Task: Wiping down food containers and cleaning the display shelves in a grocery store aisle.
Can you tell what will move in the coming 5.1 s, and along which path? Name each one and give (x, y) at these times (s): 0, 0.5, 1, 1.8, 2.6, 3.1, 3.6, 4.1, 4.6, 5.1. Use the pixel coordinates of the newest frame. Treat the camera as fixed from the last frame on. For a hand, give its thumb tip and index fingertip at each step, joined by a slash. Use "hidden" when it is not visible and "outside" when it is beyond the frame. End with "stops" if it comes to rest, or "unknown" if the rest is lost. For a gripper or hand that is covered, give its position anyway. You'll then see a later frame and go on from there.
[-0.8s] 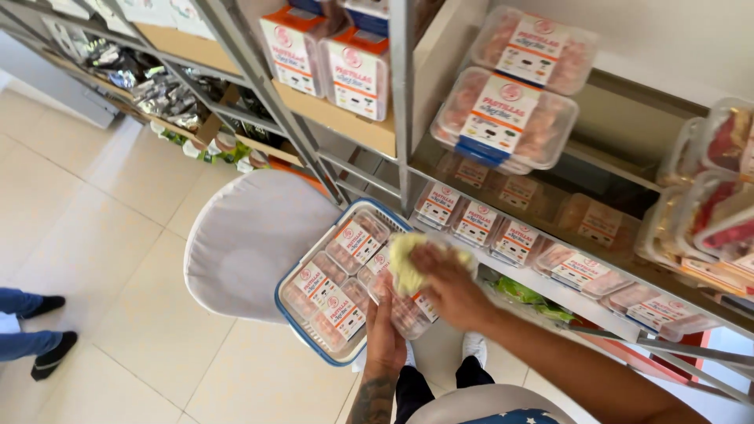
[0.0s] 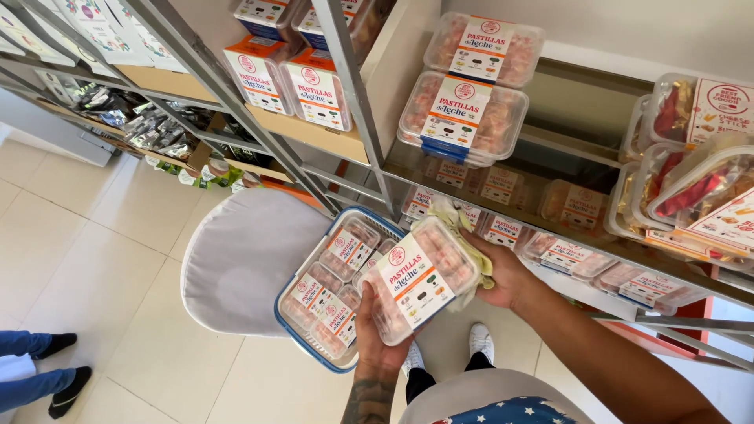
clear plastic box of Pastillas de Leche: (417, 280) (422, 275) (498, 231) (536, 195) (556, 188) (557, 192) (509, 211) (528, 185) (547, 144) (553, 80)
pale yellow cleaning cloth: (469, 250) (503, 242) (513, 247) (530, 218) (541, 218) (543, 221) (585, 227) (603, 222) (597, 200) (580, 142)
left hand: (365, 285)/(394, 276) (373, 279)/(393, 272) (451, 232)/(465, 231) (506, 211)/(476, 194) (502, 164)/(500, 135) (510, 203)/(500, 186) (454, 225)/(451, 205) (441, 162)/(436, 150) (438, 126)/(399, 116) (443, 126)/(403, 117)
right hand: (465, 236)/(449, 236) (512, 229)/(499, 228) (527, 274)/(522, 246) (530, 238)/(530, 216) (541, 235)/(543, 213) (546, 239)/(544, 219) (579, 250)/(590, 225) (598, 199)/(599, 183) (610, 165)/(603, 162) (606, 101)/(599, 106)

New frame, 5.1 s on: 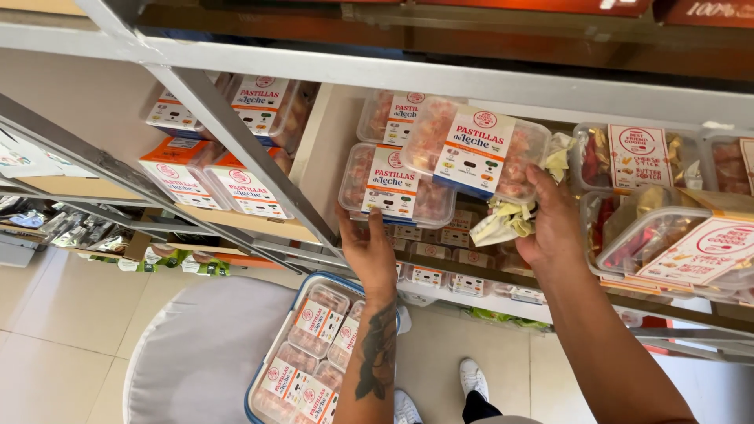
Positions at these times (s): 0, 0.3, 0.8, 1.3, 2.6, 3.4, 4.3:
clear plastic box of Pastillas de Leche: (476, 151) (459, 138) (421, 160) (408, 137) (400, 120) (389, 116) (389, 116)
pale yellow cleaning cloth: (515, 210) (502, 196) (492, 202) (485, 175) (472, 156) (469, 162) (370, 291)
left hand: (377, 209)/(336, 200) (389, 210)/(339, 200) (405, 195)/(356, 174) (401, 175)/(352, 150) (382, 226)/(338, 220) (382, 226)/(342, 220) (362, 300)/(366, 285)
right hand: (530, 170)/(525, 171) (516, 158)/(515, 159) (497, 168)/(492, 168) (484, 142)/(485, 145) (465, 154)/(471, 142) (465, 154)/(469, 143) (383, 310)/(371, 295)

